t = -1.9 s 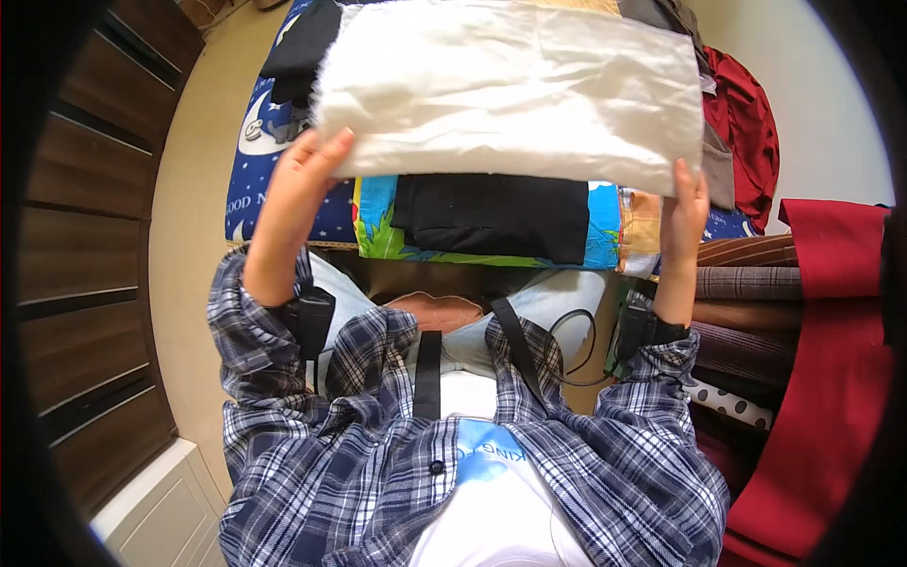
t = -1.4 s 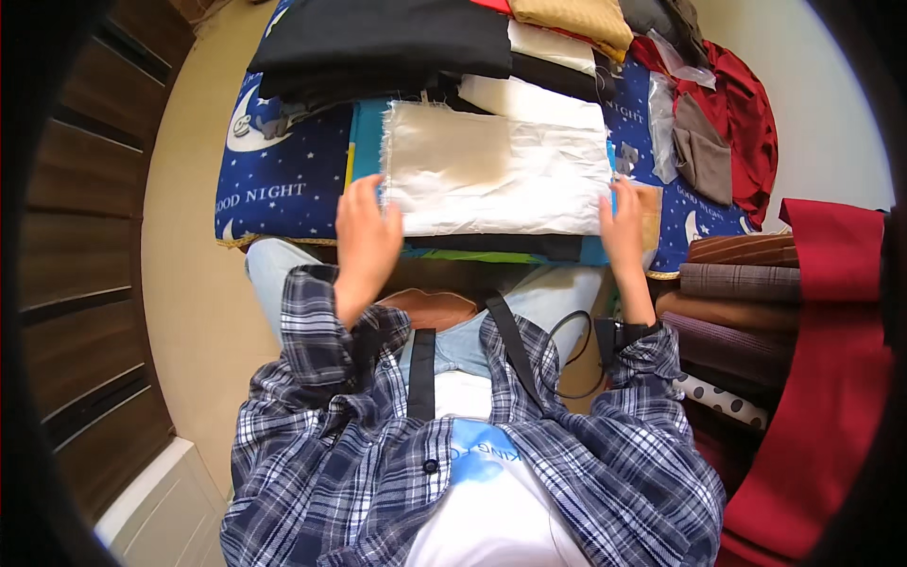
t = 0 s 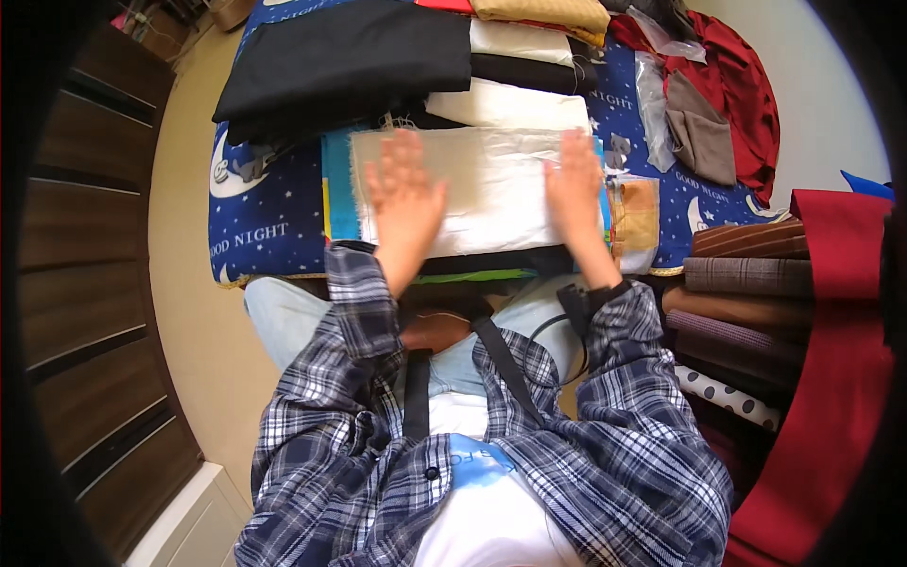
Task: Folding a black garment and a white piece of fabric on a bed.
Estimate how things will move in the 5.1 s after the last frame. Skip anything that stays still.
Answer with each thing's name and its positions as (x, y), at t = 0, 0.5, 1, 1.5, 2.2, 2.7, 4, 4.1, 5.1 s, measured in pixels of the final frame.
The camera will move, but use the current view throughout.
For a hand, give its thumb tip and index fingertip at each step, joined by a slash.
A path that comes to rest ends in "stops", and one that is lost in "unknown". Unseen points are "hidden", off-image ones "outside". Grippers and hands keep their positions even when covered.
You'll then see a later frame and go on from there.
white frayed fabric piece: (479, 190) (479, 190) (479, 190) (480, 188) (474, 189) (425, 184) (425, 185) (425, 185) (452, 216)
left hand: (444, 181)/(415, 139) (459, 238)/(439, 188) (408, 252)/(375, 198) (393, 242)/(369, 237) (399, 231)/(397, 231) (401, 235)/(414, 235) (391, 236)/(386, 224) (389, 234)/(384, 224) (419, 256)/(426, 250)
right hand: (547, 168)/(566, 136) (518, 208)/(529, 177) (574, 205)/(591, 183) (591, 218)/(598, 221) (577, 186)/(579, 179) (401, 234)/(401, 227) (493, 240)/(470, 203) (494, 240)/(470, 205) (459, 160)/(462, 157)

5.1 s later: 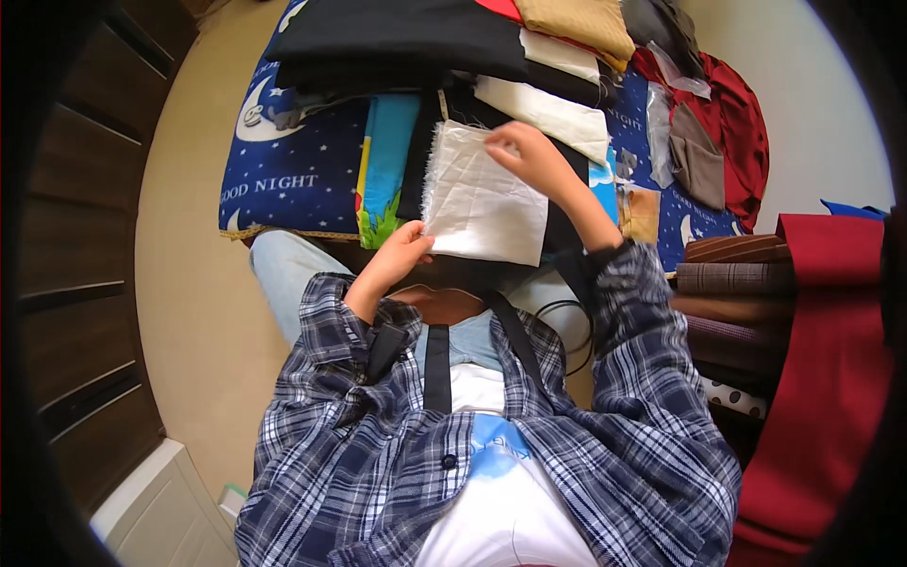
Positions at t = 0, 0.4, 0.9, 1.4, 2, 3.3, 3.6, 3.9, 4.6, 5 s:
right hand: (492, 148)/(493, 145) (454, 136)/(478, 140) (463, 140)/(482, 142) (466, 146)/(447, 137) (475, 153)/(464, 150) (461, 142)/(461, 122) (448, 136)/(453, 126) (455, 134)/(447, 119) (437, 187)/(429, 142) (481, 160)/(506, 116)

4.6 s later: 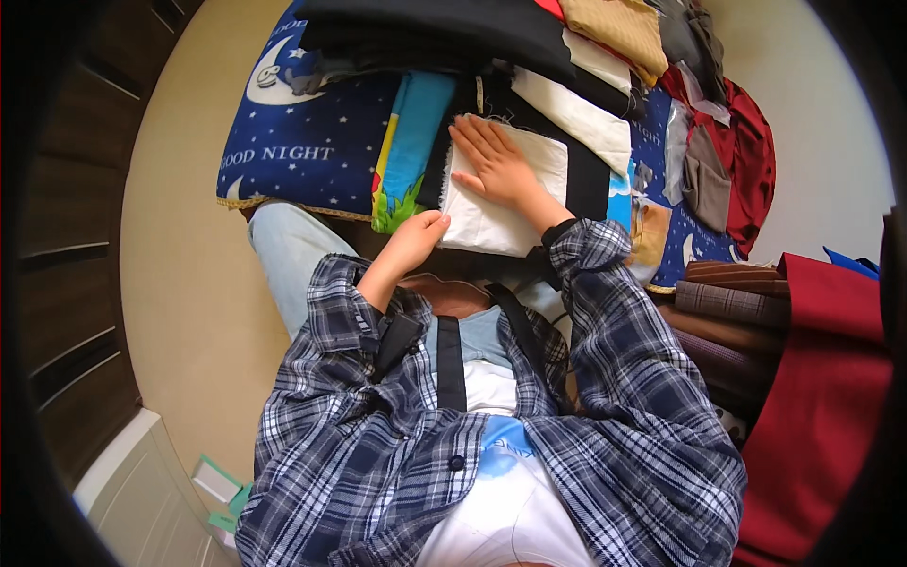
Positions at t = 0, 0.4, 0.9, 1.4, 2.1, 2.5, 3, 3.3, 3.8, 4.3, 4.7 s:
white frayed fabric piece: (503, 187) (501, 191) (504, 192) (498, 191) (496, 190) (498, 189) (496, 196) (493, 196) (492, 198) (484, 222) (496, 194)
left hand: (449, 218)/(448, 231) (450, 223)/(445, 235) (448, 231)/(438, 241) (455, 239)/(449, 233) (442, 203)/(435, 203) (450, 183)/(443, 180) (445, 188)/(444, 191) (444, 197)/(441, 188) (436, 198)/(441, 193) (426, 197)/(432, 189) (434, 173)/(436, 155)
right hand: (456, 176)/(454, 129) (505, 156)/(536, 116) (524, 156)/(552, 130) (501, 243)/(528, 189) (553, 195)/(559, 189) (539, 197)/(530, 195) (544, 206)/(532, 198) (542, 207)/(531, 196) (542, 207)/(532, 197) (547, 219)/(538, 216) (558, 180)/(549, 172)

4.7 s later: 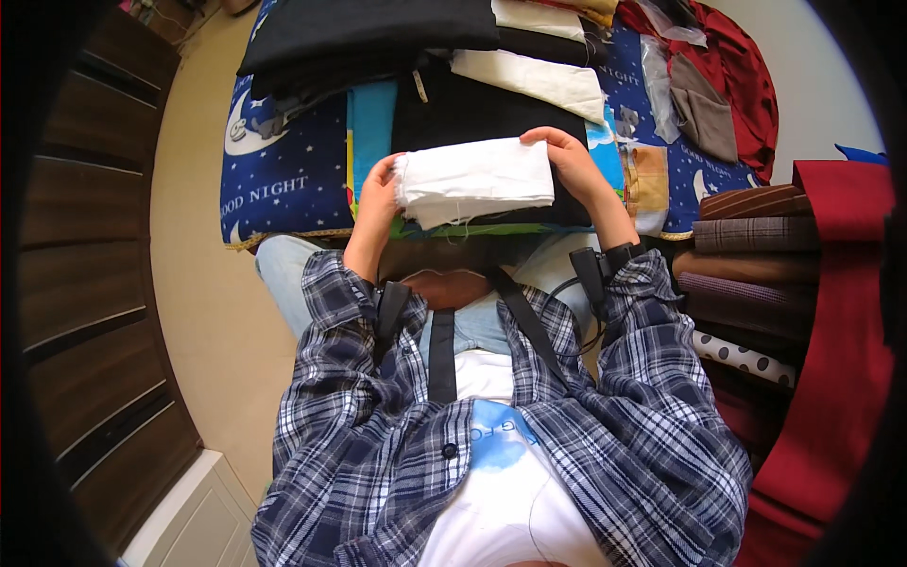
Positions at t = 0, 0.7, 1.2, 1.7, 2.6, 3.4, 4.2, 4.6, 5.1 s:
left hand: (409, 174)/(408, 156) (433, 200)/(430, 198) (417, 191)/(427, 192) (419, 188)/(433, 191) (417, 182)/(434, 189) (429, 194)/(436, 192) (430, 196)/(435, 193) (430, 198)/(437, 192) (435, 203)/(436, 192)
right hand: (534, 148)/(522, 142) (528, 154)/(516, 145) (460, 185)/(455, 155) (438, 183)/(436, 170) (452, 204)/(449, 200) (467, 195)/(462, 186) (452, 203)/(445, 193) (439, 183)/(424, 167) (459, 196)/(452, 160)

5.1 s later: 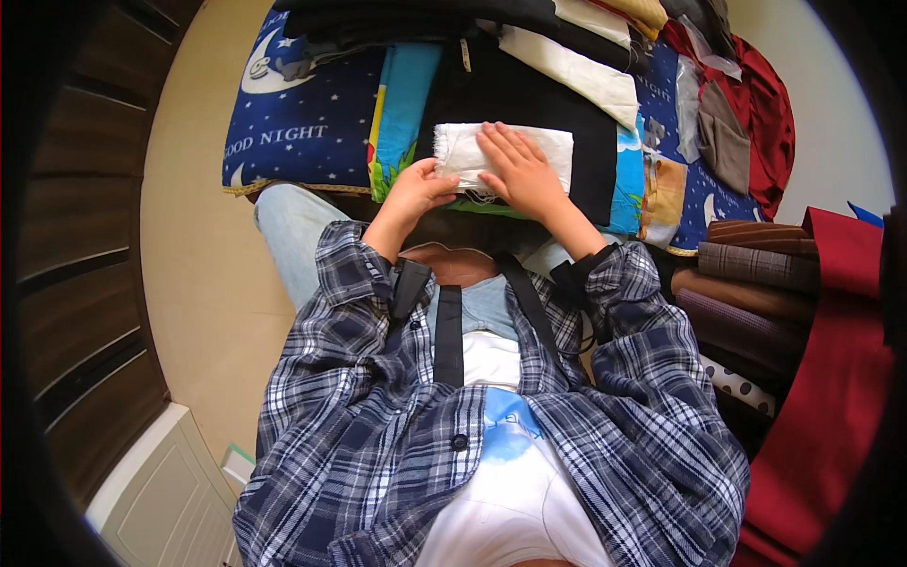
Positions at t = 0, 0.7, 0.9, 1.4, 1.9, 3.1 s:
white frayed fabric piece: (503, 159) (497, 159) (497, 159) (497, 159) (502, 161) (655, 54)
left hand: (457, 176)/(458, 165) (434, 153)/(433, 142) (512, 145)/(521, 125) (486, 172)/(470, 130) unknown
right hand: (484, 173)/(483, 135) (540, 166)/(554, 134) (537, 168)/(552, 137) (532, 169)/(548, 137) (535, 168)/(571, 136) (700, 80)/(693, 64)

